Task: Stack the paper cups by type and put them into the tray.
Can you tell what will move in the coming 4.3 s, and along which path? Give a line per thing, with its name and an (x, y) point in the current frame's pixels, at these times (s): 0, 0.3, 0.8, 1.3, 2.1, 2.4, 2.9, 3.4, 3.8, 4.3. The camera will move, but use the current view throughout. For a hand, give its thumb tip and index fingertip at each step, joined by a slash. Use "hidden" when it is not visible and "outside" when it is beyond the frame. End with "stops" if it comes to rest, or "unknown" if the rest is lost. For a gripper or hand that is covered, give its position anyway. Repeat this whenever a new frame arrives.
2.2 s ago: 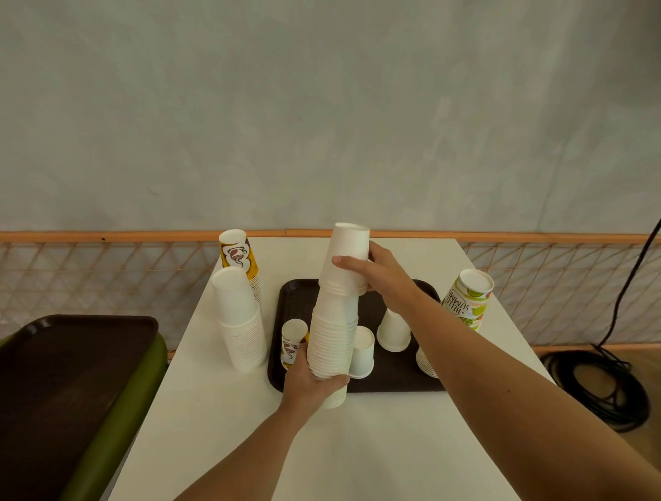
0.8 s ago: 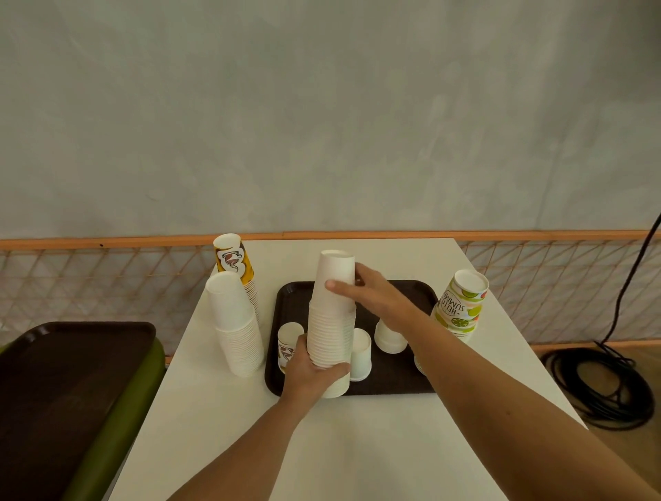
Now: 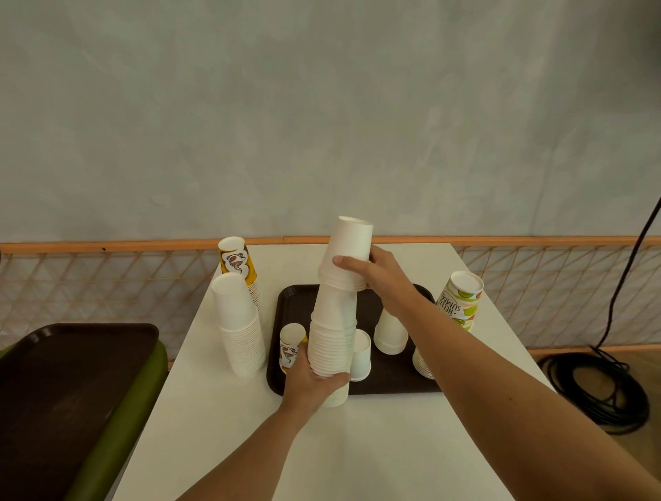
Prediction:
stack of white paper cups: (333, 339) (328, 335) (325, 325) (327, 323) (333, 343) (332, 340) (330, 328) (328, 326) (334, 331) (330, 346)
few nested white paper cups: (347, 254) (381, 214) (399, 282) (391, 316) hidden hidden hidden hidden hidden hidden
few nested white paper cups: hidden hidden hidden hidden (340, 280) (353, 251) (399, 262) (395, 306) (395, 306) hidden
left hand: (353, 375)/(319, 338) (349, 374)/(315, 337) (346, 363)/(310, 329) (347, 359)/(311, 327) (354, 369)/(318, 333) (351, 373)/(317, 337) (351, 360)/(314, 328) (349, 357)/(312, 325) (356, 355)/(320, 325) (350, 364)/(316, 332)
right hand: (334, 257)/(345, 245) (367, 219)/(379, 212) (383, 289)/(412, 272) (372, 261)/(383, 255) (325, 282)/(336, 272) (338, 250)/(348, 244) (381, 262)/(408, 253) (380, 270)/(400, 255) (321, 299)/(328, 286) (326, 277)/(334, 269)

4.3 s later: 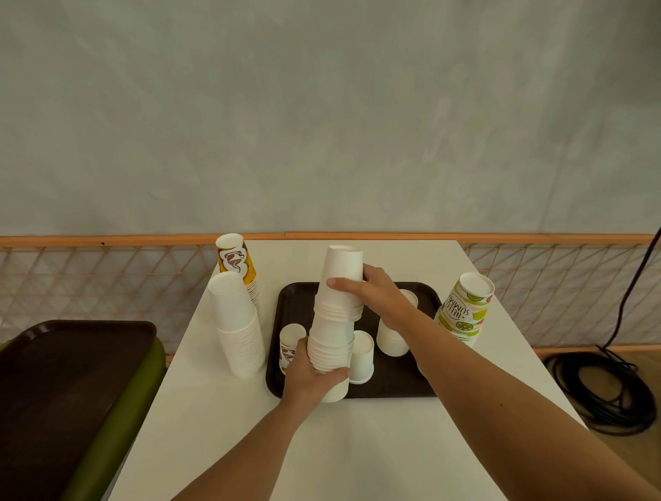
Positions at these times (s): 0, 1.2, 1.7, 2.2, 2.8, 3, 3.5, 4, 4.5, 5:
stack of white paper cups: (332, 349) (335, 334) (338, 330) (336, 349) (332, 339) (335, 335) (335, 329) (338, 342) (337, 338) (336, 333)
few nested white paper cups: (341, 282) (401, 296) (404, 301) (404, 301) (404, 301) hidden hidden hidden hidden hidden
few nested white paper cups: hidden hidden hidden (343, 293) (396, 232) (405, 261) (400, 302) (400, 302) hidden hidden
few nested white paper cups: hidden hidden hidden hidden hidden hidden hidden (337, 309) (366, 248) (403, 276)
left hand: (352, 369)/(317, 334) (356, 363)/(320, 328) (360, 359)/(326, 325) (356, 367)/(324, 331) (354, 365)/(320, 330) (355, 360)/(321, 326) (358, 354)/(321, 321) (361, 351)/(326, 321) (359, 363)/(324, 329) (359, 358)/(324, 328)
right hand: (327, 279)/(336, 269) (388, 282)/(419, 258) (329, 296)/(345, 273) (330, 285)/(344, 276) (383, 224)/(404, 214) (390, 257)/(418, 244) (370, 257)/(387, 236) (327, 316)/(338, 298) (358, 248)/(372, 237) (394, 269)/(423, 252)

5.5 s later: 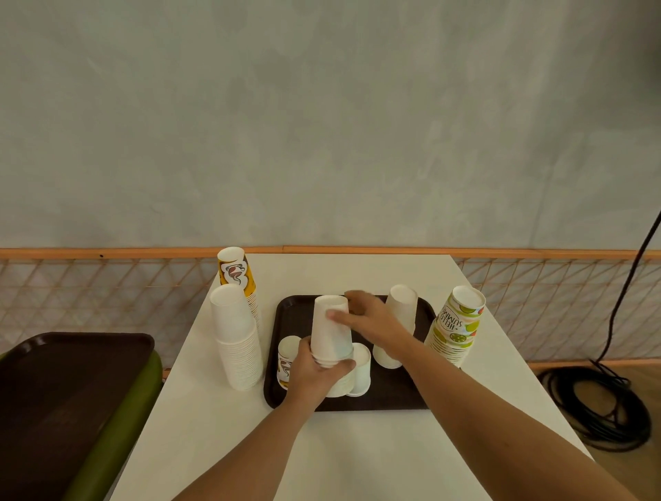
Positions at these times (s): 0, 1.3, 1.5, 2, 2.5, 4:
stack of white paper cups: (332, 339) (335, 340) (334, 337) (344, 333) (345, 348) (361, 299)
few nested white paper cups: hidden (408, 271) (400, 304) (400, 304) hidden hidden
left hand: (356, 360)/(322, 334) (358, 364)/(322, 330) (357, 361)/(321, 327) (368, 355)/(333, 323) (368, 367)/(332, 327) (383, 317)/(354, 295)
right hand: (326, 312)/(337, 296) (391, 273)/(419, 255) (389, 280)/(422, 257) (323, 329)/(337, 310) (338, 294)/(351, 284) (361, 278)/(373, 255)

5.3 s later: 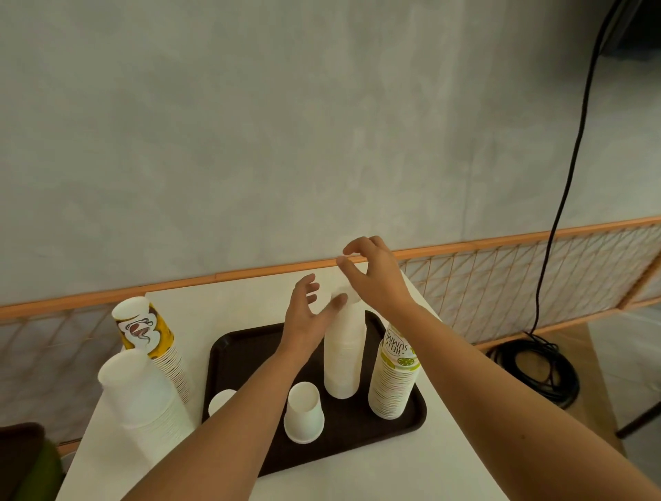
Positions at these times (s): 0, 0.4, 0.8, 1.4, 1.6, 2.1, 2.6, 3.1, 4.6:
stack of white paper cups: (148, 408) (148, 408) (148, 408) (148, 408) (149, 411) (148, 414) (154, 412) (178, 419) (225, 408)
few nested white paper cups: hidden hidden hidden hidden hidden hidden hidden (137, 380) (301, 418)
left hand: (345, 293)/(316, 272) (278, 319)/(268, 310) (216, 392)/(205, 390) (169, 462)/(131, 451) (179, 456)/(133, 434) (185, 451)/(147, 428) (187, 463)/(148, 432) (209, 471)/(159, 441) (266, 458)/(209, 429)
right hand: (339, 253)/(343, 247) (269, 280)/(274, 271) (151, 357)/(154, 317) (91, 405)/(114, 333) (96, 400)/(115, 350) (102, 405)/(115, 363) (106, 393)/(150, 328) (118, 379)/(150, 338) (287, 408)/(307, 361)

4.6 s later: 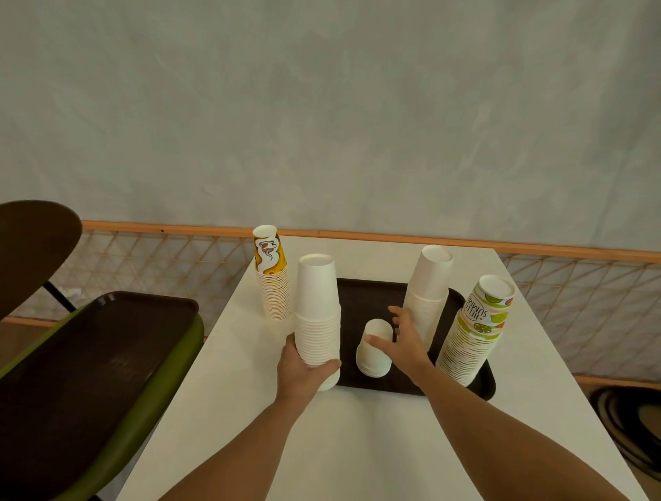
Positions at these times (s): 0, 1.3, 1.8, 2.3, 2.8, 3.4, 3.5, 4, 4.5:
stack of white paper cups: (317, 320) (330, 341) (325, 328) (328, 324) (335, 327) (332, 336) (329, 336) (325, 331) (336, 330)
few nested white paper cups: hidden (340, 264) (384, 272) (373, 337) (370, 341) (370, 341) (370, 341) hidden hidden
few nested white paper cups: hidden hidden hidden hidden (338, 296) (356, 259) (370, 250) (379, 328) hidden
right hand: (365, 335)/(388, 307) (336, 252)/(350, 237) (383, 260)/(399, 256) (369, 310)/(393, 292) (330, 294)/(345, 279) (352, 250)/(368, 241) (364, 241)/(383, 231) (369, 319)/(394, 293) (328, 299)/(344, 283)

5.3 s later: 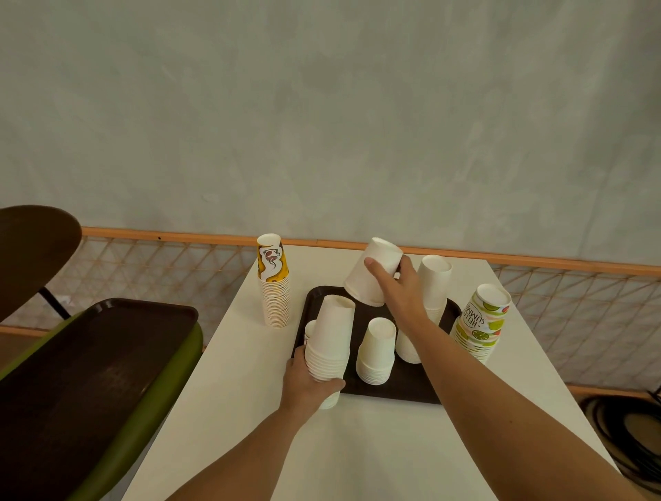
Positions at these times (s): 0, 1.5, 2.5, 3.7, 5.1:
stack of white paper cups: (328, 347) (334, 354) (331, 339) (331, 341) (352, 352)
few nested white paper cups: hidden (348, 300) (376, 339) hidden hidden
few nested white paper cups: hidden hidden hidden (389, 286) (389, 334)
left hand: (345, 384)/(311, 346) (353, 382)/(320, 343) (353, 373)/(317, 337) (352, 370)/(317, 337) (378, 382)/(340, 346)
right hand: (370, 259)/(386, 252) (337, 293)/(347, 282) (348, 297)/(363, 279) (378, 283)/(400, 272) (380, 264)/(393, 261)

